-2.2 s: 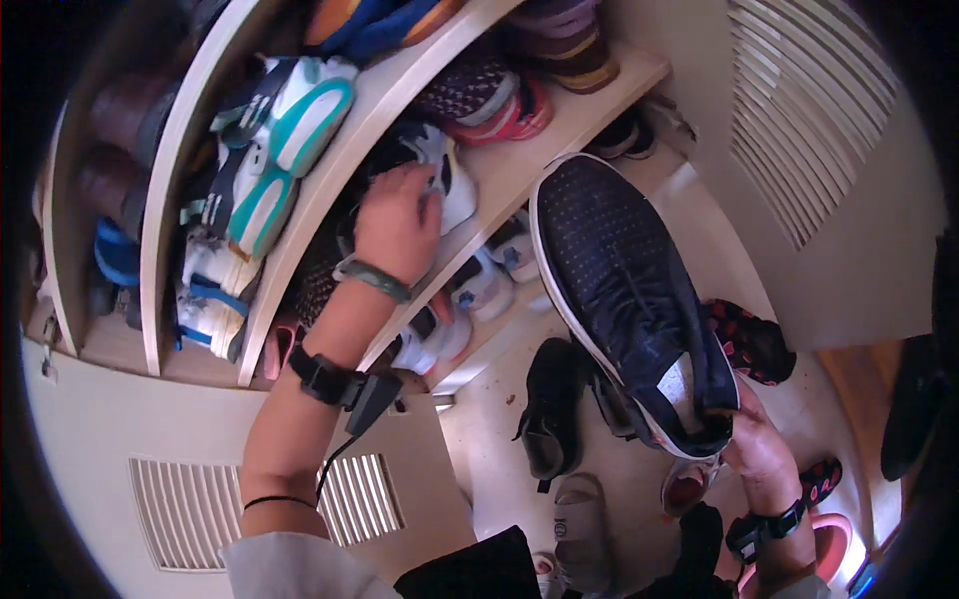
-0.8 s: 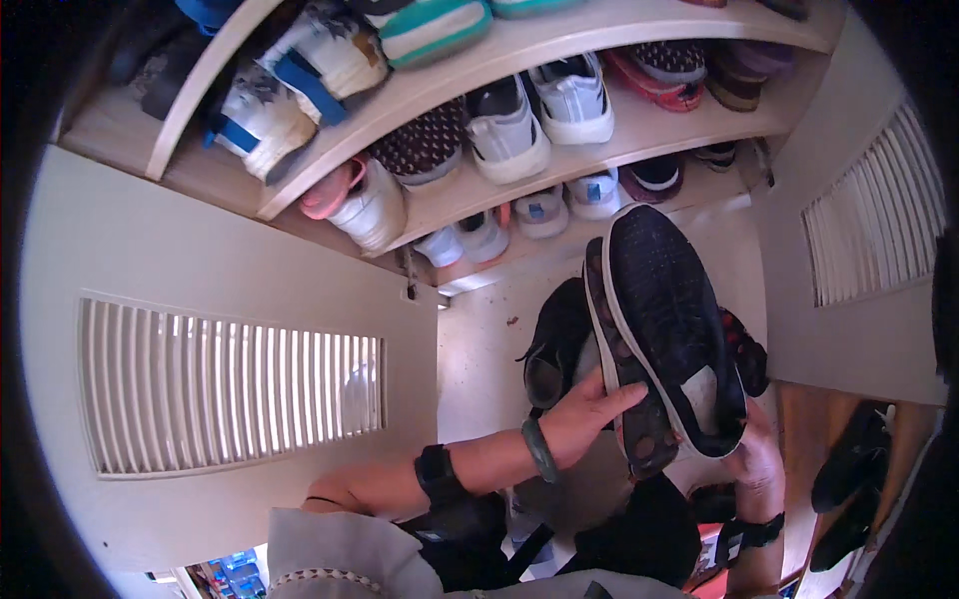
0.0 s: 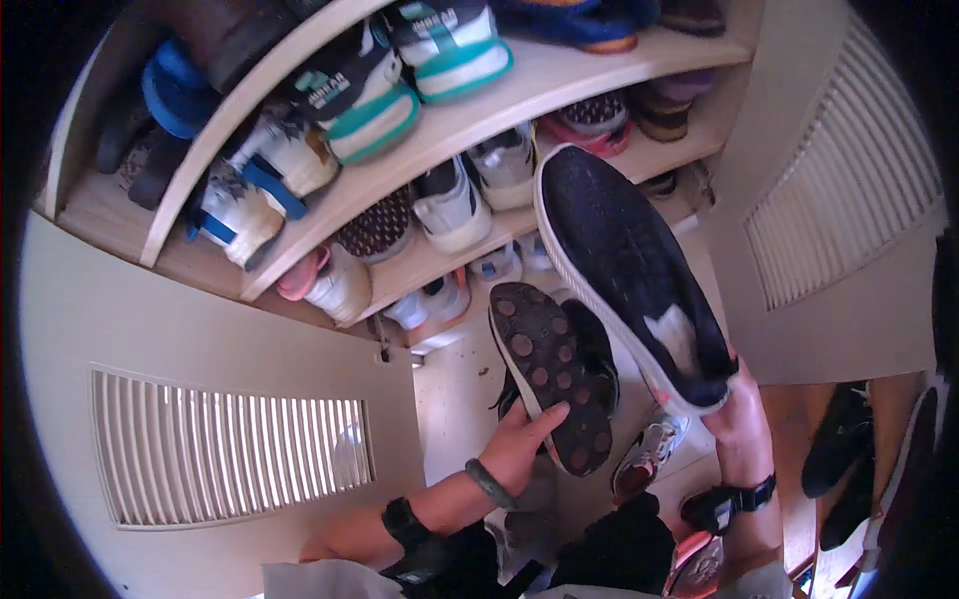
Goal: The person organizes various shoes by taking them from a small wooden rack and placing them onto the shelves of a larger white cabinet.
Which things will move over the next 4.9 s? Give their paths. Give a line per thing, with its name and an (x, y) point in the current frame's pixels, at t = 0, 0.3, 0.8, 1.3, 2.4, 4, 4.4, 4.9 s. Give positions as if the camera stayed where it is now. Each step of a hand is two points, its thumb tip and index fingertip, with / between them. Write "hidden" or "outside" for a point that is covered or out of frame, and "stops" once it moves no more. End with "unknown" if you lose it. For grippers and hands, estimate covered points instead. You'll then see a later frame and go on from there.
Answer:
navy sneaker with white sole edge: (632, 277) (598, 202) (570, 149) (557, 132) hidden hidden hidden hidden
navy sneaker with white sole edge: (548, 374) (553, 385) (577, 405) (587, 416) (545, 268) (442, 184) (442, 184) hidden
left hand: (565, 408)/(567, 390) (566, 415)/(569, 393) (590, 438)/(595, 416) (599, 444)/(609, 426) (516, 376)/(545, 340) (538, 385)/(562, 352) (535, 363)/(553, 348) (551, 351)/(555, 351)
right hand: (717, 357)/(683, 327) (675, 235)/(640, 227) (590, 130)/(565, 133) (574, 98)/(556, 110) (641, 373)/(620, 339) (485, 170)/(489, 177) (455, 326)/(460, 334) (449, 500)/(450, 477)

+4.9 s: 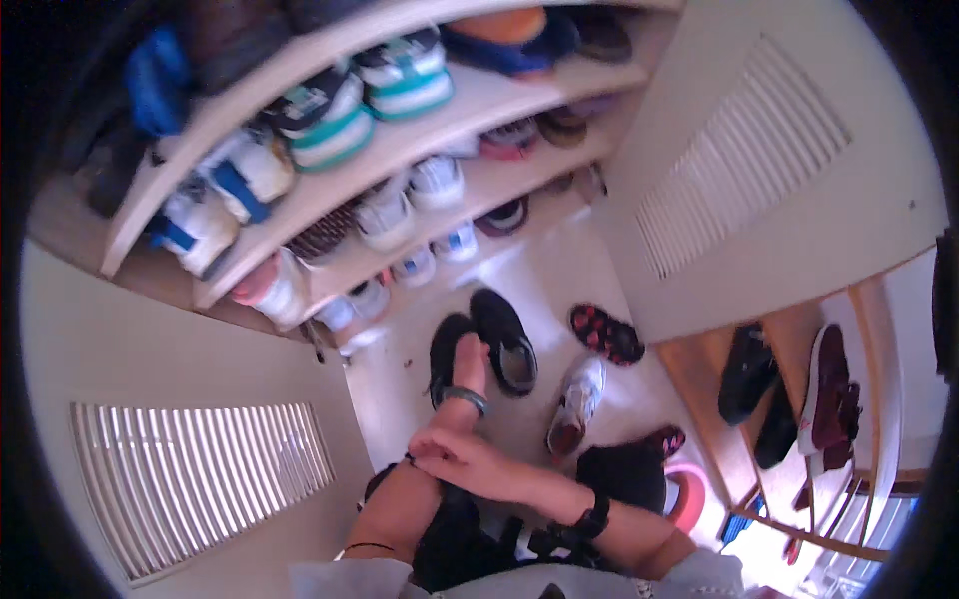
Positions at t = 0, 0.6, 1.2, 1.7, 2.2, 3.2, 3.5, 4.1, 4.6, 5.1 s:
black lace-up shoe: (445, 353) (445, 353) (450, 366) (444, 356) (406, 399) (414, 406) stops
black lace-up shoe: (503, 341) (511, 339) (496, 387) (491, 387) (456, 414) (465, 411) stops
dark slipper with red hearts: (661, 443) (661, 443) (661, 443) (661, 443) (661, 443) (651, 428) (672, 424) (694, 213) (509, 322) (511, 312)
left hand: (471, 333)/(472, 334) (505, 377)/(486, 381) (471, 429)/(451, 425) (464, 411)/(436, 383) (435, 439)/(414, 425) (486, 322)/(486, 284) (473, 177)/(483, 123) (459, 130)/(472, 91) (447, 160)/(447, 112) (474, 136)/(475, 98)
right hand: (422, 469)/(415, 449) (412, 484)/(405, 461) (400, 484)/(399, 462) (392, 475)/(392, 449) (641, 387)/(635, 374) (638, 437)/(642, 434) (662, 440)/(661, 426) (687, 281)/(704, 250) (515, 342)/(517, 333) (499, 346)/(509, 346)

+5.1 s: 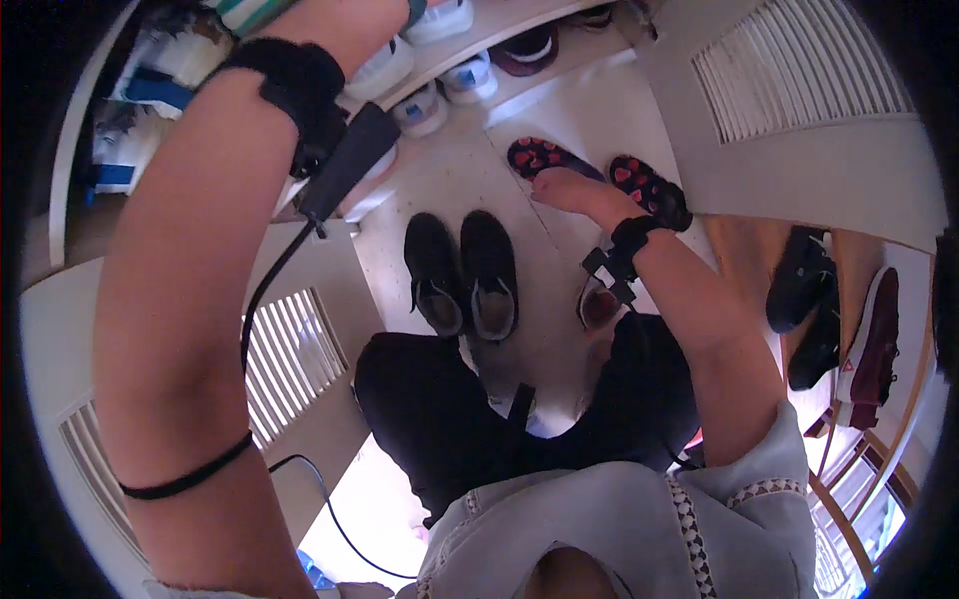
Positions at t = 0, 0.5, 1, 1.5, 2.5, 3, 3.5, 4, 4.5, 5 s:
dark slipper with red hearts: (548, 162) (566, 168) (566, 168) (562, 178) hidden hidden hidden hidden hidden hidden
right hand: (534, 199)/(545, 199) (508, 321)/(508, 317) (583, 243)/(587, 236) (576, 213)/(580, 204) unknown

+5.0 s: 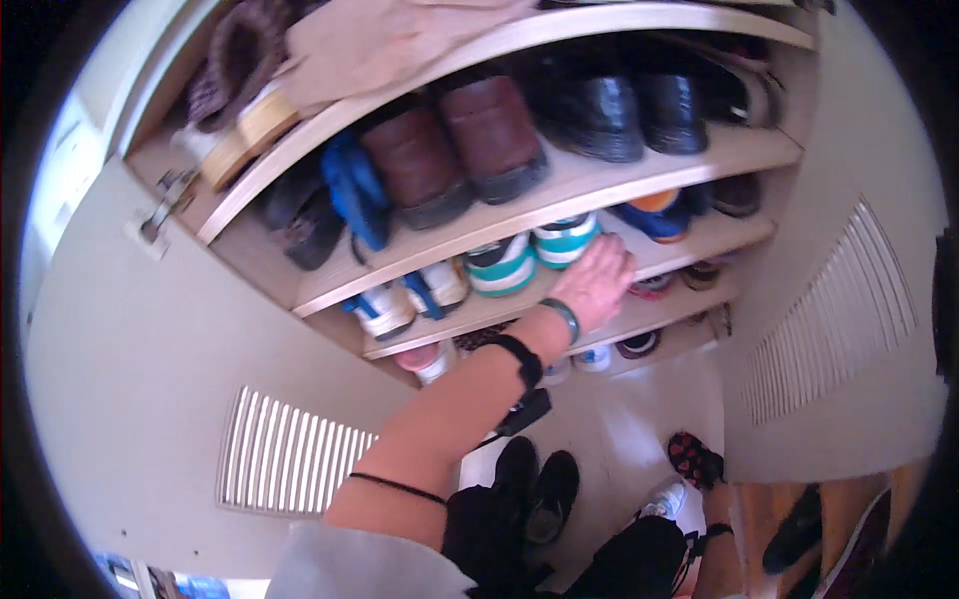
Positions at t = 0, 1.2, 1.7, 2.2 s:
dark slipper with red hearts: (694, 460) (489, 352) (363, 235) (377, 195)
left hand: (619, 300)/(630, 258) (400, 391)/(394, 328) (315, 254)/(283, 226) (299, 191)/(312, 172)
right hand: (697, 488)/(711, 479) (583, 422)/(609, 398) (389, 387)/(318, 322) (337, 299)/(292, 218)

